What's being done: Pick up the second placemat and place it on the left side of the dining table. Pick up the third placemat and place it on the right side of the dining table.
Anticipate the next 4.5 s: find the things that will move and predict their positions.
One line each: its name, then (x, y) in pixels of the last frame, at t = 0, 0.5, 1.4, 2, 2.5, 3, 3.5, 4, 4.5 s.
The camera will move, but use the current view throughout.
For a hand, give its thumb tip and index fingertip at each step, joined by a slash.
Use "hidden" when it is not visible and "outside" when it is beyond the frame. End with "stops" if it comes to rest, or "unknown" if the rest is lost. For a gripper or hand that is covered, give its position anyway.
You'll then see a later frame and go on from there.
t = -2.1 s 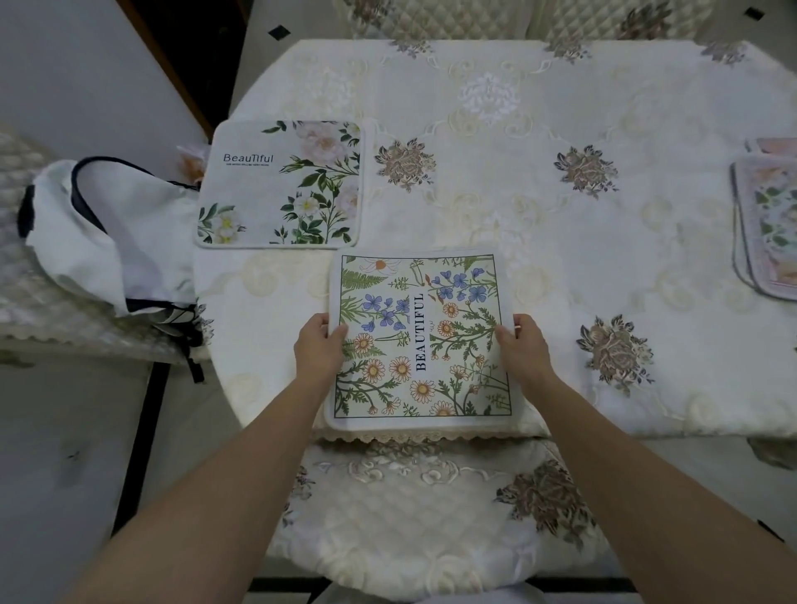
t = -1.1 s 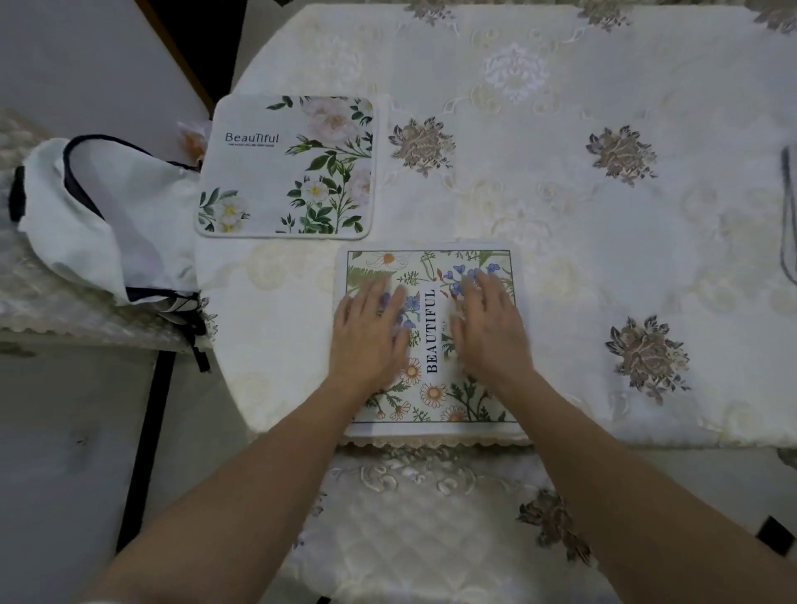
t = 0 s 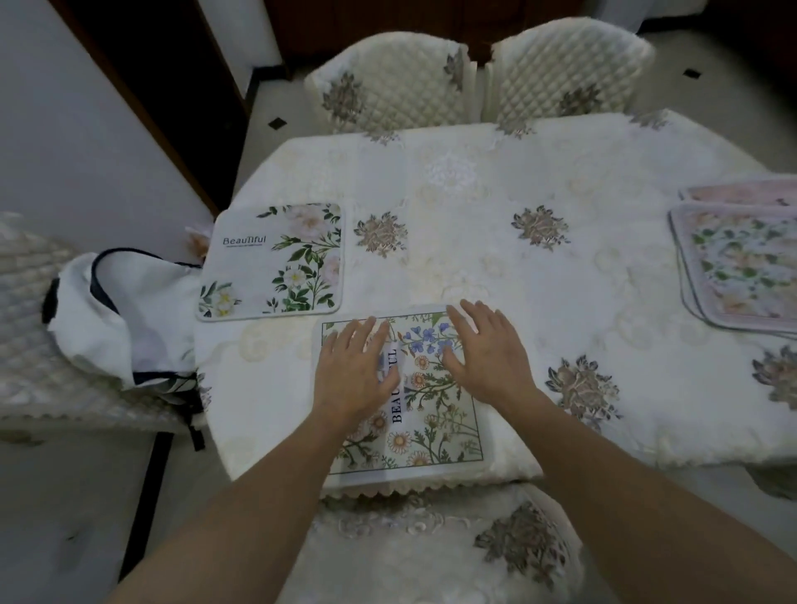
left hand: (394, 365)/(380, 325) (409, 356)/(395, 309) (766, 534)/(787, 478) outside outside outside outside outside outside
right hand: (449, 351)/(457, 314) (437, 359)/(444, 322) outside outside outside outside outside outside outside

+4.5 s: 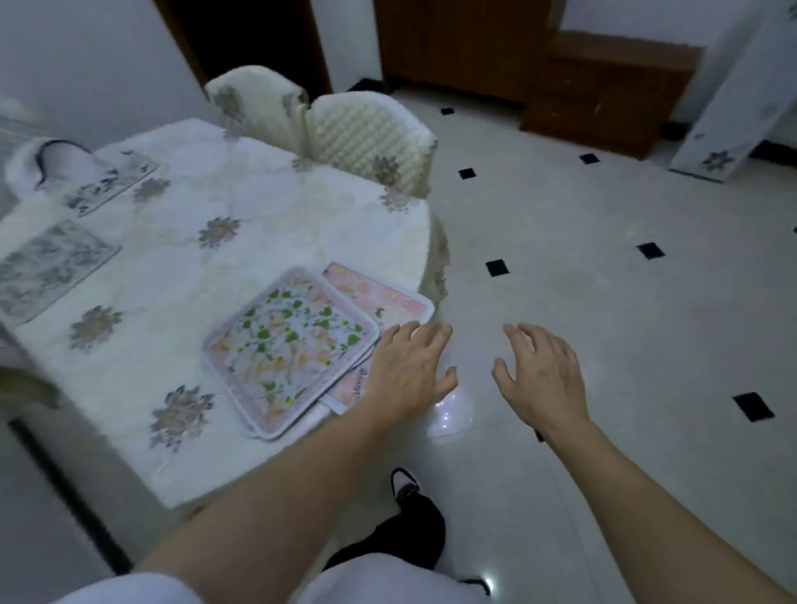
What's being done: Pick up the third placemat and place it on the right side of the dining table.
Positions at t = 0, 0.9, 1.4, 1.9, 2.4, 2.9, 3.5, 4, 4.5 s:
pink-bordered placemat with peach flowers and green leaves: (290, 347) (290, 347) (291, 342) (291, 342) (287, 323) (306, 241) (457, 212) (542, 181) (574, 130)
left hand: (450, 372)/(443, 336) (263, 346)/(241, 344) (251, 368)/(223, 380) (233, 363)/(229, 373) (211, 336)/(214, 340) (227, 239)/(232, 255) (394, 184)/(391, 195) (493, 143)/(490, 152) (530, 96)/(526, 104)
right hand: (504, 365)/(514, 336) (339, 292)/(335, 277) (326, 296)/(327, 288) (318, 291)/(324, 290) (309, 271)/(312, 274) (339, 189)/(346, 195) (519, 177)/(523, 186) (610, 161)/(607, 170) (633, 104)/(630, 114)

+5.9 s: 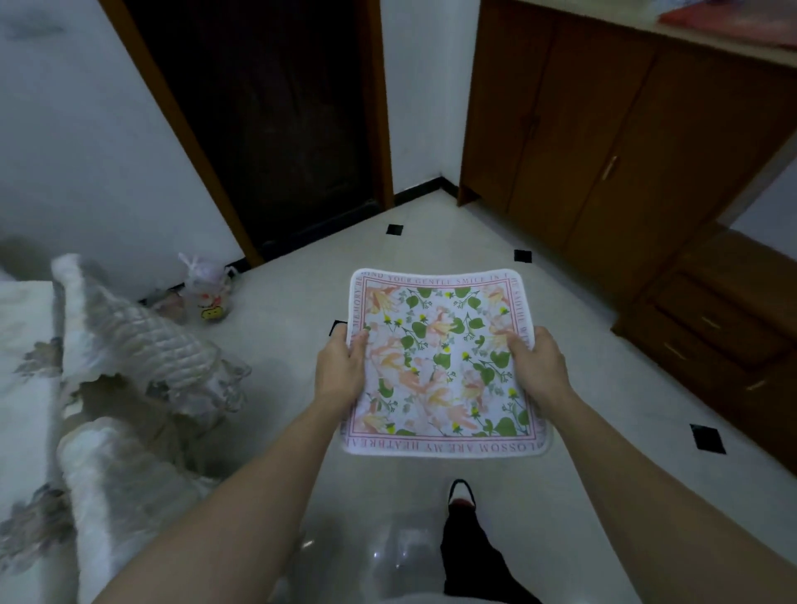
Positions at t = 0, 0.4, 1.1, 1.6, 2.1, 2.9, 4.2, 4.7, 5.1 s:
pink-bordered placemat with peach flowers and green leaves: (441, 360) (393, 282) (246, 237) (170, 210) (42, 212) outside outside stops
left hand: (362, 331)/(364, 337) (321, 266)/(323, 274) (172, 232)/(178, 239) (87, 200)/(94, 210) outside outside outside outside outside
right hand: (513, 332)/(514, 340) (443, 238)/(443, 246) (277, 188)/(281, 196) (193, 164)/(197, 171) (43, 157)/(54, 167) outside outside outside outside

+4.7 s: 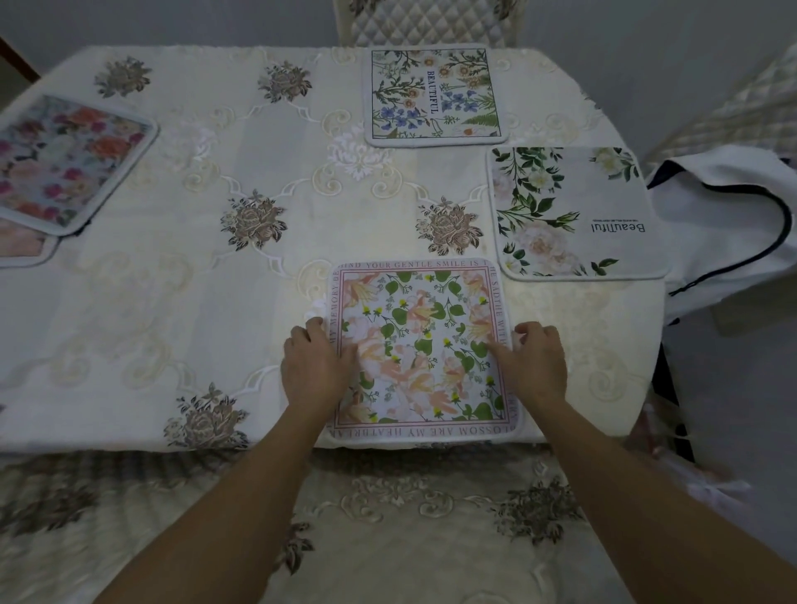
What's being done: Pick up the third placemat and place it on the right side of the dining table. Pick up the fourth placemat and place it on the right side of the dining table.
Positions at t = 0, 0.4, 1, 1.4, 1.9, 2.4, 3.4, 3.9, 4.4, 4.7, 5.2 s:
left hand: (350, 346)/(317, 328) (416, 343)/(411, 306) (403, 341)/(387, 297) (443, 337)/(428, 292) (461, 338)/(442, 283) (335, 390)/(295, 339) outside outside outside outside outside
right hand: (490, 341)/(516, 333) (418, 341)/(424, 308) (470, 339)/(481, 304) (516, 317)/(522, 281) (517, 334)/(530, 289) (374, 371)/(369, 322) outside outside outside outside outside

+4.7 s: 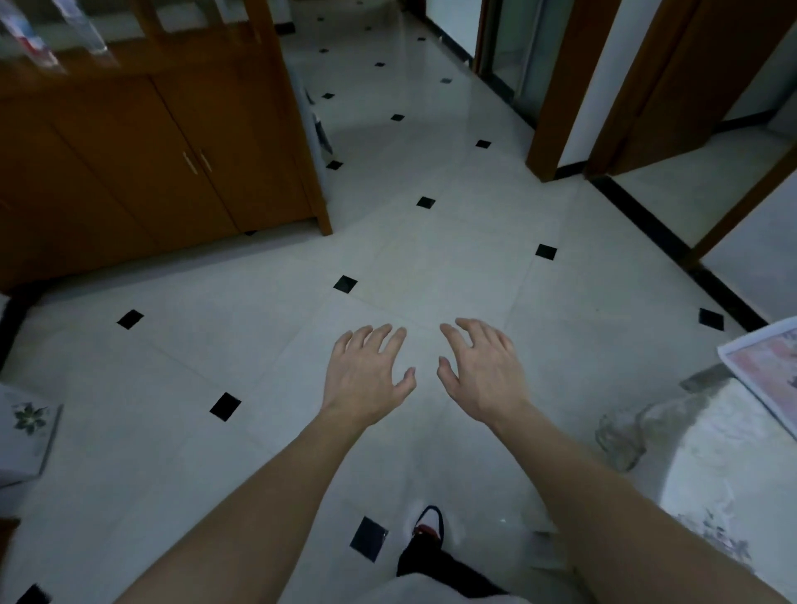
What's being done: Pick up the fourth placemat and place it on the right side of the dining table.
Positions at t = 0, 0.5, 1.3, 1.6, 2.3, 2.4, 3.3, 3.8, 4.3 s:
left hand: (410, 371)/(395, 336) (488, 257)/(479, 234) (609, 158)/(612, 150) (680, 164)/(688, 155) outside outside outside outside outside
right hand: (446, 362)/(452, 338) (520, 268)/(529, 249) (633, 175)/(649, 172) (696, 184)/(717, 182) outside outside outside outside outside

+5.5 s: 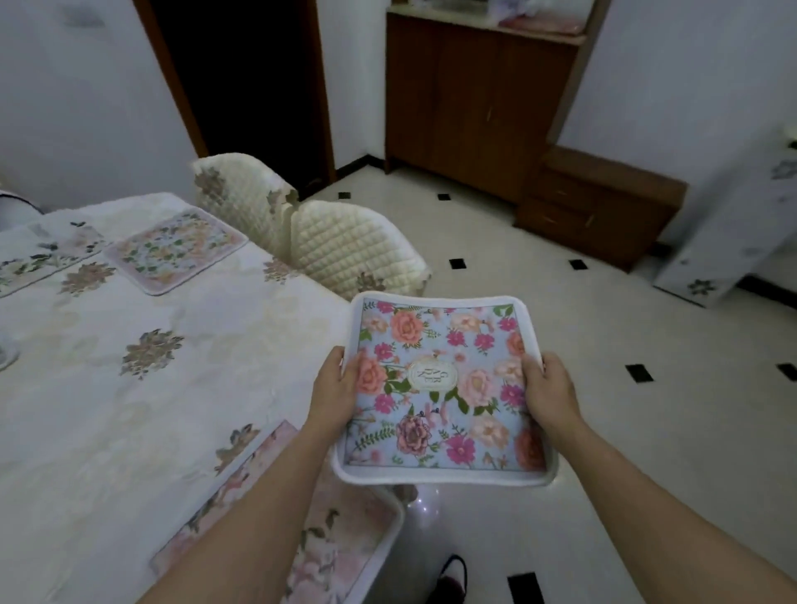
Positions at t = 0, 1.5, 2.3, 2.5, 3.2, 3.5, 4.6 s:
blue placemat with pink and orange roses: (437, 381) (542, 232) (446, 167) (424, 158) (332, 153) (293, 178) (275, 326)
left hand: (362, 352)/(364, 363) (506, 203)/(505, 211) (413, 148)/(415, 153) (393, 141)/(395, 146) (317, 141)/(317, 151) (293, 172)/(299, 181) (301, 331)/(300, 336)
right hand: (530, 356)/(525, 367) (597, 214)/(594, 224) (481, 143)/(481, 152) (453, 135)/(454, 143) (335, 121)/(337, 128) (279, 137)/(278, 148) (236, 286)/(232, 294)

